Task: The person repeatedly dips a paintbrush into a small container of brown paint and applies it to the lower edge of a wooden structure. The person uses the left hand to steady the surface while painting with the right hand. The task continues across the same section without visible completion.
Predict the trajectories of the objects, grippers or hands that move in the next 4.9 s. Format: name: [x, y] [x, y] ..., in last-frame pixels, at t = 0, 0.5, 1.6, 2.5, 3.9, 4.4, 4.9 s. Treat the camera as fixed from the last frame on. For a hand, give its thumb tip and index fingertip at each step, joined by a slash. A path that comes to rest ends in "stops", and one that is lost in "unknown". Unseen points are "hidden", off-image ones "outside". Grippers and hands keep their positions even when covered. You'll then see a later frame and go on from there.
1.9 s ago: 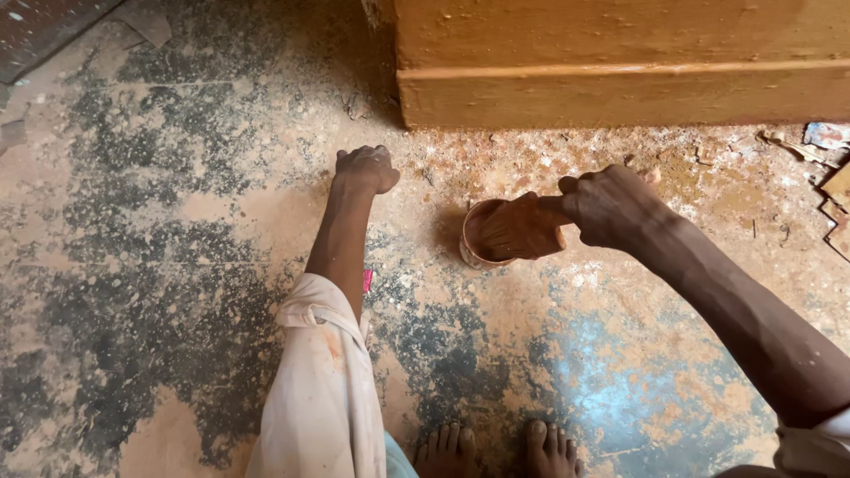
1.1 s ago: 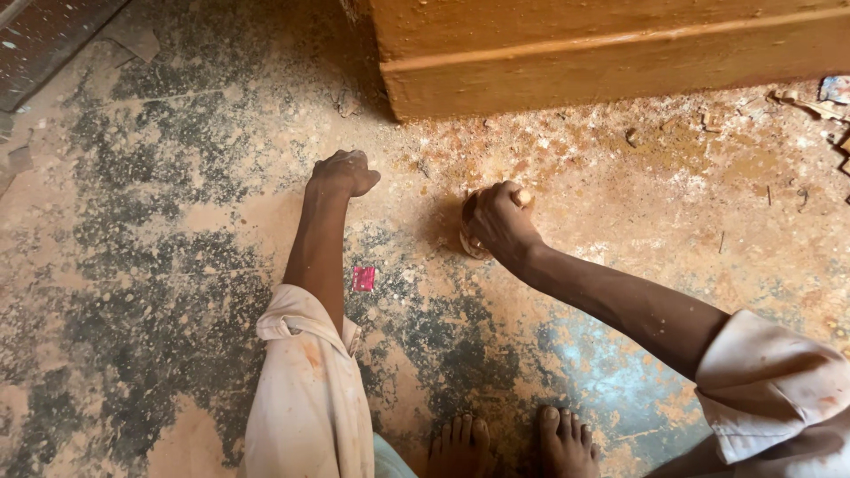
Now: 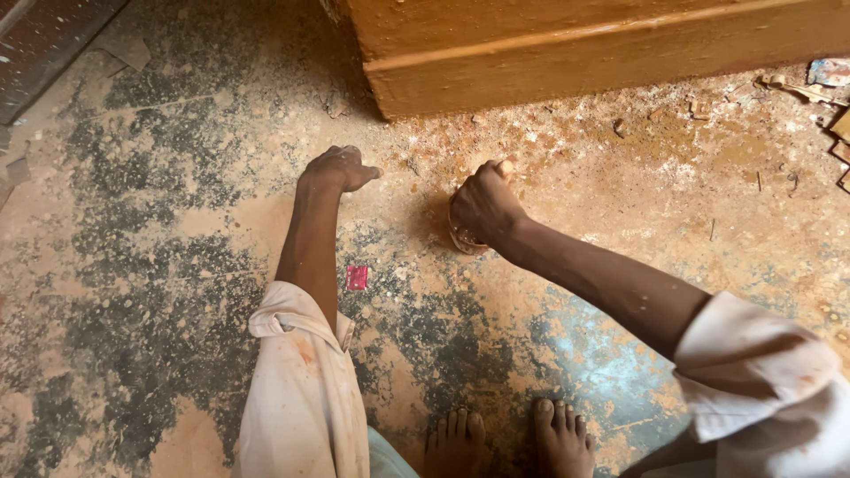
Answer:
wide wooden paintbrush: [486, 197] [547, 183] [560, 192] [577, 199] outside [725, 13] [566, 17]
left hand: [378, 173]/[357, 169] [377, 170]/[355, 162] [376, 168]/[356, 157] [378, 164]/[359, 153] [400, 70]/[328, 14] [417, 73]/[353, 9] [376, 107]/[316, 47]
right hand: [493, 201]/[501, 210] [570, 151]/[562, 160] [596, 173]/[574, 173] [608, 208]/[605, 194] [620, 19]/[620, 33] [696, 53]/[697, 56] [552, 46]/[545, 64]

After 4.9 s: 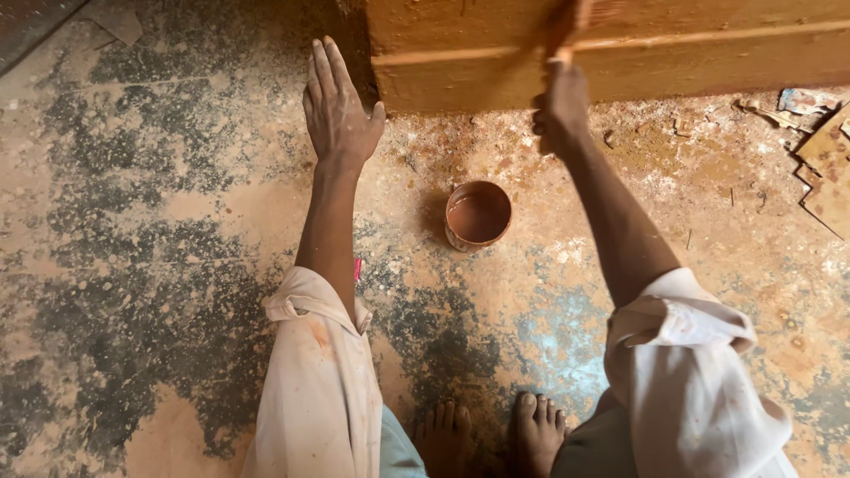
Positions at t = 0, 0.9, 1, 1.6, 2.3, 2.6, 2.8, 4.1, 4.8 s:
wide wooden paintbrush: [567, 32] [635, 59] [694, 70] [417, 95] [739, 87] [632, 34] [421, 55] outside [409, 90]
left hand: [378, 104]/[323, 40] [388, 102]/[335, 33] [393, 101]/[342, 32] [362, 110]/[301, 43] [393, 98]/[339, 28] [381, 93]/[326, 22] [363, 109]/[302, 38] [368, 106]/[315, 37] [358, 108]/[307, 37]
right hand: [552, 58]/[544, 75] [631, 85]/[619, 101] [701, 86]/[670, 116] [425, 116]/[430, 117] [729, 97]/[689, 116] [609, 53]/[597, 66] [426, 83]/[428, 92] [407, 21]/outside [420, 125]/[431, 124]

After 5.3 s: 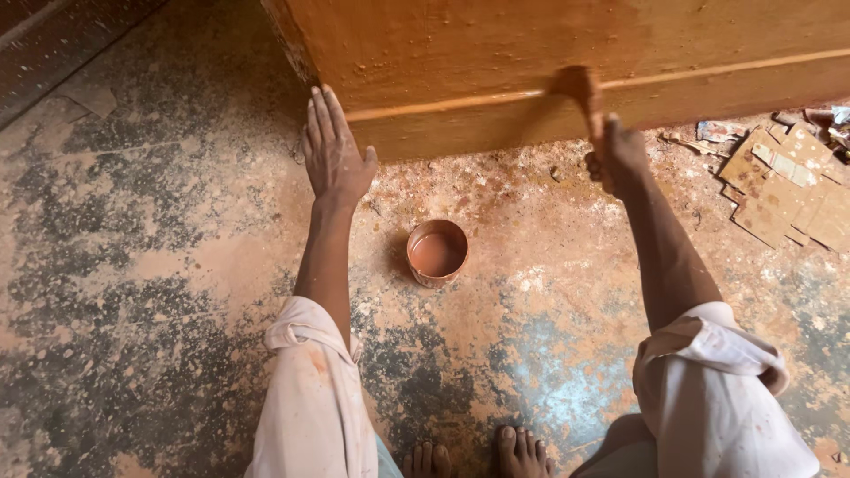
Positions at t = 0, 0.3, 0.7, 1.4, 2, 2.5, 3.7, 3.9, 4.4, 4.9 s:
wide wooden paintbrush: [592, 106] [619, 92] [394, 121] [525, 77] [541, 79] [517, 46] [460, 103] [455, 128] [445, 27] [412, 127]
left hand: [367, 147]/[318, 86] [376, 142]/[327, 83] [380, 173]/[326, 96] [391, 157]/[338, 86] [379, 165]/[327, 93] [377, 152]/[326, 83] [389, 155]/[342, 82] [392, 154]/[347, 82] [395, 155]/[351, 84] [377, 163]/[324, 95]
right hand: [612, 114]/[593, 140] [607, 100]/[581, 121] [423, 144]/[422, 158] [516, 108]/[506, 130] [541, 106]/[526, 126] [504, 81]/[494, 102] [454, 138]/[478, 145] [456, 156]/[469, 168] [433, 68]/[464, 52] [413, 159]/[428, 162]

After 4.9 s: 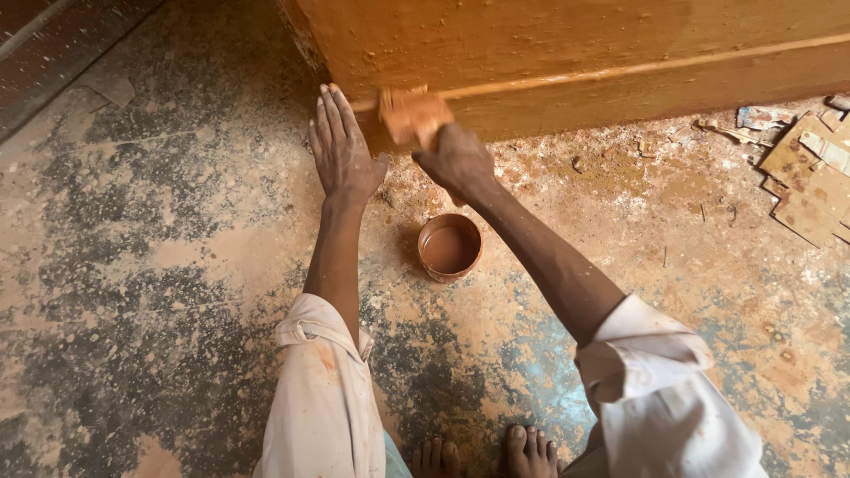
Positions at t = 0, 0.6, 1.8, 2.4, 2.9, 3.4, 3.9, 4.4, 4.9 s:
wide wooden paintbrush: [420, 119] [394, 125] [474, 114] [543, 73] [600, 73] [408, 108] [714, 58] [565, 11] [509, 130]
left hand: [384, 156]/[329, 86] [377, 156]/[309, 91] [364, 159]/[307, 98] [362, 162]/[307, 98] [351, 142]/[300, 79] [354, 151]/[297, 82] [365, 147]/[311, 82] [379, 149]/[334, 80] [373, 152]/[330, 82]
right hand: [420, 153]/[436, 155] [396, 165]/[417, 161] [469, 142]/[484, 145] [554, 88]/[538, 114] [594, 91]/[572, 109] [424, 125]/[422, 151] [666, 63]/[700, 66] [578, 10]/outside [514, 140]/[519, 157]

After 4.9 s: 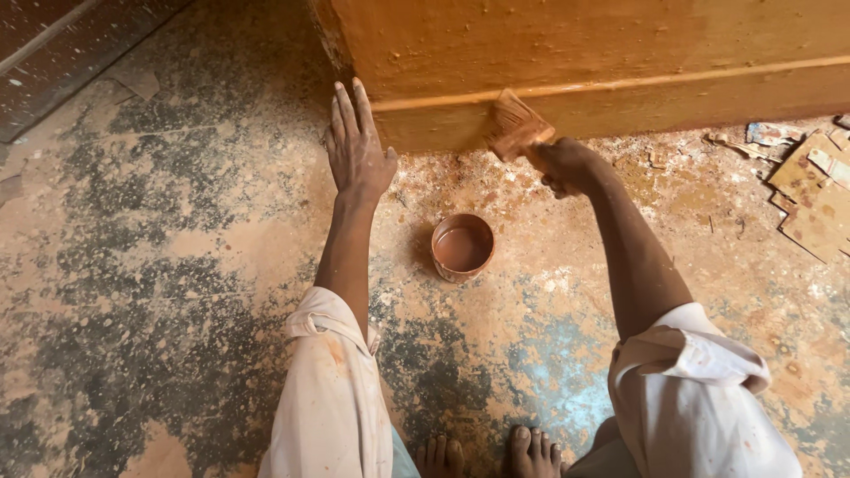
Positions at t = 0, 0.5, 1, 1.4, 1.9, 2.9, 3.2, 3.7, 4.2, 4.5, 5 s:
wide wooden paintbrush: [525, 134] [502, 37] [433, 139] [409, 30] [448, 106] [476, 72] [378, 123] [678, 91] [422, 106] [453, 81] [707, 98]
left hand: [390, 151]/[352, 81] [397, 149]/[357, 79] [372, 153]/[330, 86] [365, 153]/[317, 87] [369, 155]/[317, 92] [364, 155]/[318, 86] [365, 157]/[317, 86] [378, 162]/[331, 93] [370, 159]/[318, 93] [369, 157]/[319, 92] [382, 151]/[335, 87]
right hand: [529, 144]/[534, 161] outside/[479, 25] [433, 142]/[432, 161] [400, 25]/[398, 41] [473, 147]/[485, 136] [467, 122]/[479, 113] [405, 164]/[410, 152] [654, 126]/[656, 133] [438, 158]/[448, 143] [450, 119]/[471, 109] [676, 113]/[692, 114]

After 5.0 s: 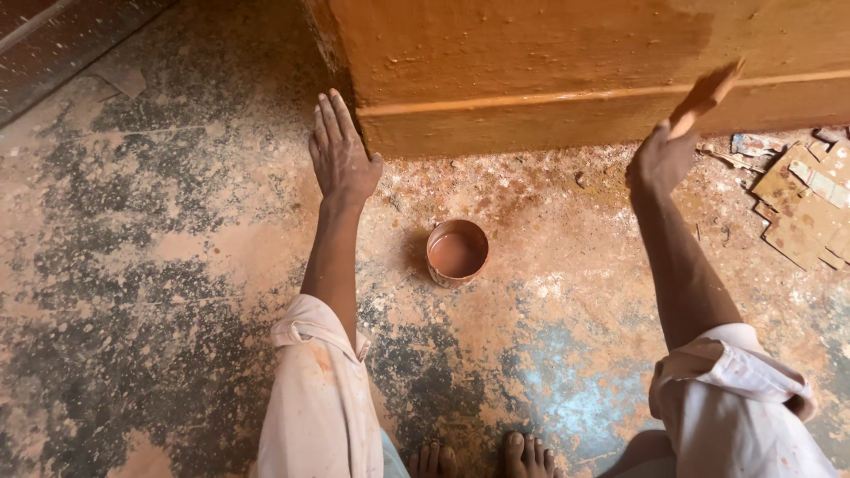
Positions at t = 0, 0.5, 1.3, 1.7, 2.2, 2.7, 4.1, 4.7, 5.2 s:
wide wooden paintbrush: [696, 106] [583, 23] [608, 25] [605, 28] [561, 123] outside [460, 137] [431, 55] [421, 79]
left hand: [375, 156]/[328, 92] [386, 154]/[342, 87] [396, 148]/[361, 78] [384, 156]/[342, 88] [393, 160]/[356, 89] [396, 162]/[364, 88] [382, 162]/[342, 92] [376, 168]/[333, 98] [376, 170]/[331, 101]
right hand: [665, 120]/[681, 122] [575, 75]/[588, 27] [577, 32]/outside [585, 75]/[614, 22] [578, 162]/[571, 112] [535, 55]/outside [460, 169]/[468, 145] [430, 121]/[444, 87] [418, 117]/[429, 80]

